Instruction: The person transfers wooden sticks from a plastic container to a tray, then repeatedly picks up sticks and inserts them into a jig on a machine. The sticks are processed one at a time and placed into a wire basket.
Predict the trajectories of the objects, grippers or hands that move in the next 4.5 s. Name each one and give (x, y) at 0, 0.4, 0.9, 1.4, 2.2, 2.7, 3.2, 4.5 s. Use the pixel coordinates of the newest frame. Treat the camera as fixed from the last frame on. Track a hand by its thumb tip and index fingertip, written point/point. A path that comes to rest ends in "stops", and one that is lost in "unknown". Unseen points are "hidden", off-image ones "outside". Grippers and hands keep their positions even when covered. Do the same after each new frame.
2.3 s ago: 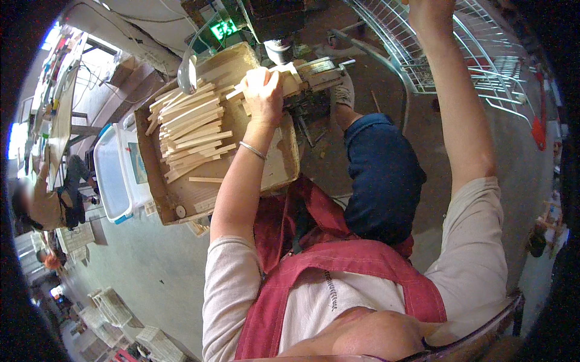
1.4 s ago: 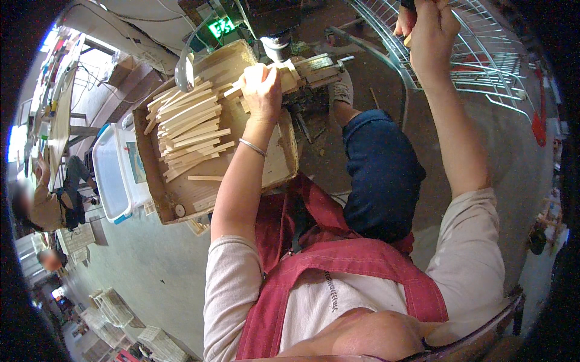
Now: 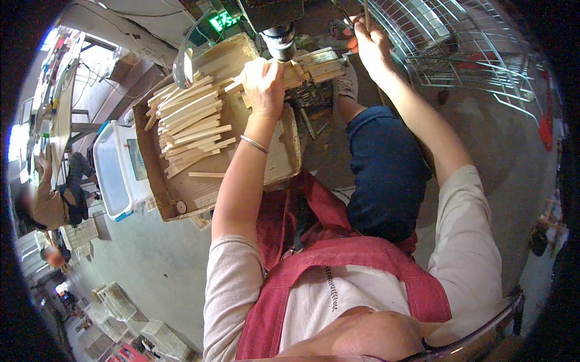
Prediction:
thin wooden poking stick: (367, 14) (354, 9) (417, 18) (409, 29) (304, 91) (304, 93) (306, 94) (282, 136)
drill press lever with red grip: (352, 34) (340, 19) (389, 46) (386, 39) hidden hidden hidden hidden
small bunch of wooden slats: (236, 85) (234, 85) (235, 84) (227, 90) (258, 72) (252, 75) (252, 101) (293, 161)
left hand: (280, 70)/(278, 71) (281, 69)/(277, 70) (282, 67)/(277, 71) (267, 81)/(268, 77) (246, 80)/(234, 73) (244, 83)/(232, 71) (242, 131)/(232, 122) (293, 176)/(277, 152)
right hand: (354, 23)/(348, 20) (345, 13)/(338, 10) (397, 26)/(381, 23) (421, 3)/(397, 11) (310, 102)/(314, 106) (313, 107)/(313, 107) (312, 115)/(306, 91) (293, 171)/(293, 163)

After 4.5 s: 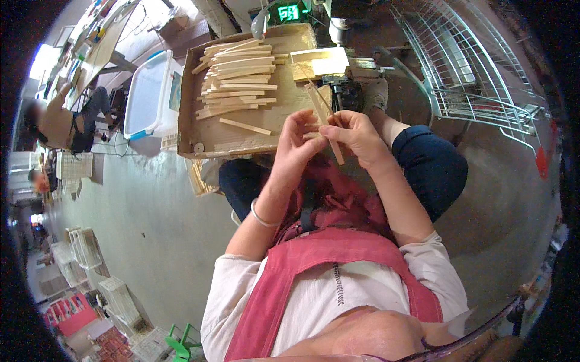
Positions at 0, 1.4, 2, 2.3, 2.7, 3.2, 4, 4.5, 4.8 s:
thin wooden poking stick: (322, 100) (316, 83) (348, 87) (340, 84) (339, 87) (335, 76) (339, 87) stops
small bunch of wooden slats: (324, 124) (266, 102) (309, 70) (306, 66) (303, 61) (316, 57) (303, 59) stops
single wooden slat: hidden hidden hidden hidden (247, 106) (252, 109) (261, 114) stops
left hand: (322, 134)/(312, 115) (239, 109)/(242, 108) (280, 73)/(284, 76) (284, 67)/(290, 71) (281, 61)/(283, 68) (316, 63)/(310, 48) (293, 73)/(278, 66) (291, 77)/(279, 68) (298, 76)/(282, 67)
right hand: (323, 130)/(323, 127) (323, 105)/(317, 86) (352, 106)/(350, 87) (347, 101)/(342, 84) stops

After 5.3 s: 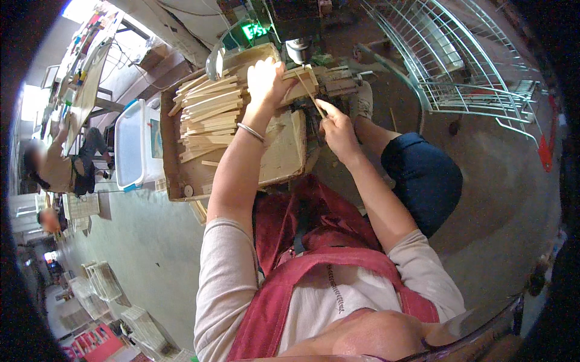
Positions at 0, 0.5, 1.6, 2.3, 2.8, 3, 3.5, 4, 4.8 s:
thin wooden poking stick: (311, 94) (311, 93) hidden hidden hidden hidden (452, 22) (415, 40) (374, 31)
drill press lever with red grip: hidden hidden hidden hidden hidden hidden (414, 25) (390, 58) (360, 40)
small bunch of wooden slats: (286, 74) (261, 85) stops
left hand: (295, 81)/(281, 74) (296, 78)/(293, 76) (298, 80)/(296, 83) stops
right hand: (326, 120)/(317, 103) (323, 120)/(318, 102) outside outside outside outside (421, 16)/(411, 27) (394, 51)/(386, 55) (362, 38)/(357, 37)

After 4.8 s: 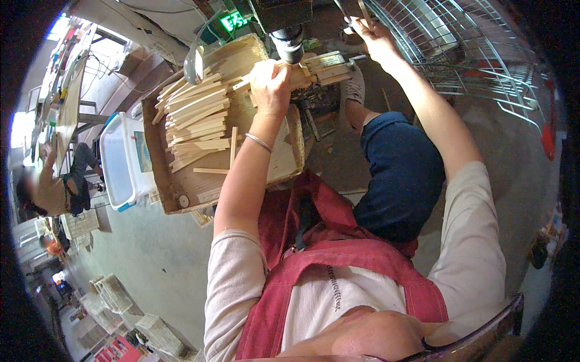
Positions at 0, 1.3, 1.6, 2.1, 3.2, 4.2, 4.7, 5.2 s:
thin wooden poking stick: (365, 13) (258, 76) (256, 77) (312, 91) (333, 120) (324, 125) (318, 126) (319, 128)
small bunch of wooden slats: (246, 82) (260, 76) (258, 78) (277, 112) (305, 161) (304, 169) stops
left hand: (284, 74)/(284, 72) (255, 83)/(252, 77) (245, 91)/(241, 90) (279, 147)/(279, 154) (306, 198)/(306, 198) (308, 199)/(311, 199) (311, 199)/(314, 202) (306, 195)/(315, 200)
right hand: (352, 22)/(346, 20) (289, 91)/(278, 65) (290, 90)/(279, 67) (295, 114)/(301, 112) (310, 163)/(298, 165) (306, 168)/(294, 172) (301, 170)/(295, 174) (301, 171)/(298, 176)

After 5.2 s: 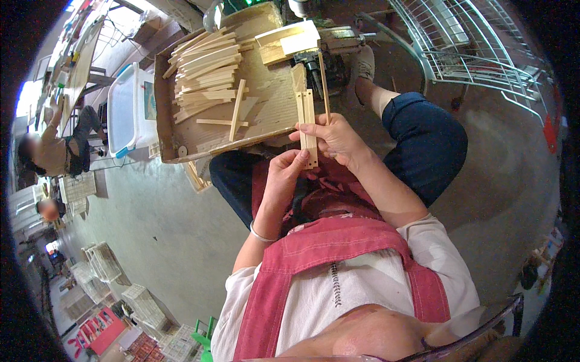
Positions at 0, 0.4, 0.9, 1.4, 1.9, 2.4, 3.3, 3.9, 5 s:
thin wooden poking stick: (324, 86) (326, 86) (330, 84) (333, 86) (326, 82) (326, 70) (322, 66) (327, 64) (294, 63)
small bunch of wooden slats: (307, 128) (308, 127) (311, 119) (310, 117) (132, 118) hidden hidden hidden hidden
single wooden slat: (237, 110) (237, 110) (237, 110) (237, 110) (237, 110) (237, 110) (241, 109) (224, 86) hidden
small bunch of wooden slats: hidden hidden hidden hidden hidden hidden hidden (216, 90) (198, 88)
left hand: (306, 151)/(314, 158) (305, 150)/(315, 158) (314, 155)/(308, 147) (315, 154)/(299, 142) (153, 151)/(146, 150) (156, 121)/(135, 114) (232, 122)/(229, 114) (211, 98)/(213, 91) (201, 108)/(193, 101)
right hand: (303, 125)/(300, 130) (304, 125)/(301, 130) (304, 121)/(301, 122) (301, 121)/(297, 118) (329, 95)/(316, 101) (330, 89)/(326, 73) (326, 80)/(323, 61) (329, 79)/(326, 61) (311, 80)/(303, 63)

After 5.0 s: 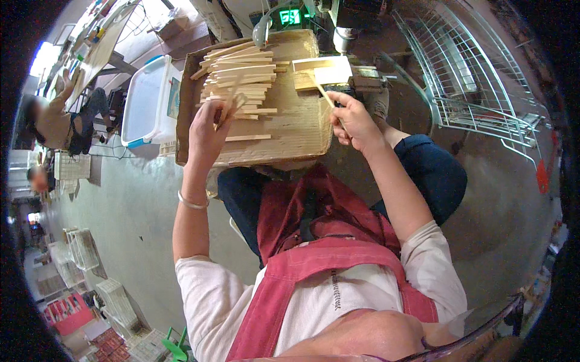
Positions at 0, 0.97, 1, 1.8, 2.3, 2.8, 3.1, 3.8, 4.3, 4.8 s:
thin wooden poking stick: (324, 93) (310, 103) (312, 103) (339, 112) (335, 112) (334, 116) (356, 97) (347, 99) (344, 106) (345, 97)
small bunch of wooden slats: (230, 97) (322, 153) (325, 154) (332, 158) (330, 159) (335, 164) (347, 147) (335, 152) (335, 143) (299, 118)
left hand: (229, 118)/(223, 109) (315, 151)/(327, 147) (317, 152)/(329, 148) (330, 169)/(333, 167) (329, 172)/(330, 177) (337, 176)/(339, 180) (339, 179)/(344, 181) (325, 163)/(337, 165) (326, 166)/(327, 162) (295, 140)/(292, 145)
right hand: (337, 112)/(331, 94) (318, 133)/(317, 140) (320, 135)/(319, 141) (330, 139)/(334, 142) (334, 138)/(339, 146) (329, 143)/(331, 148) (345, 127)/(345, 131) (342, 132)/(335, 132) (336, 130)/(334, 130) (344, 116)/(345, 109)

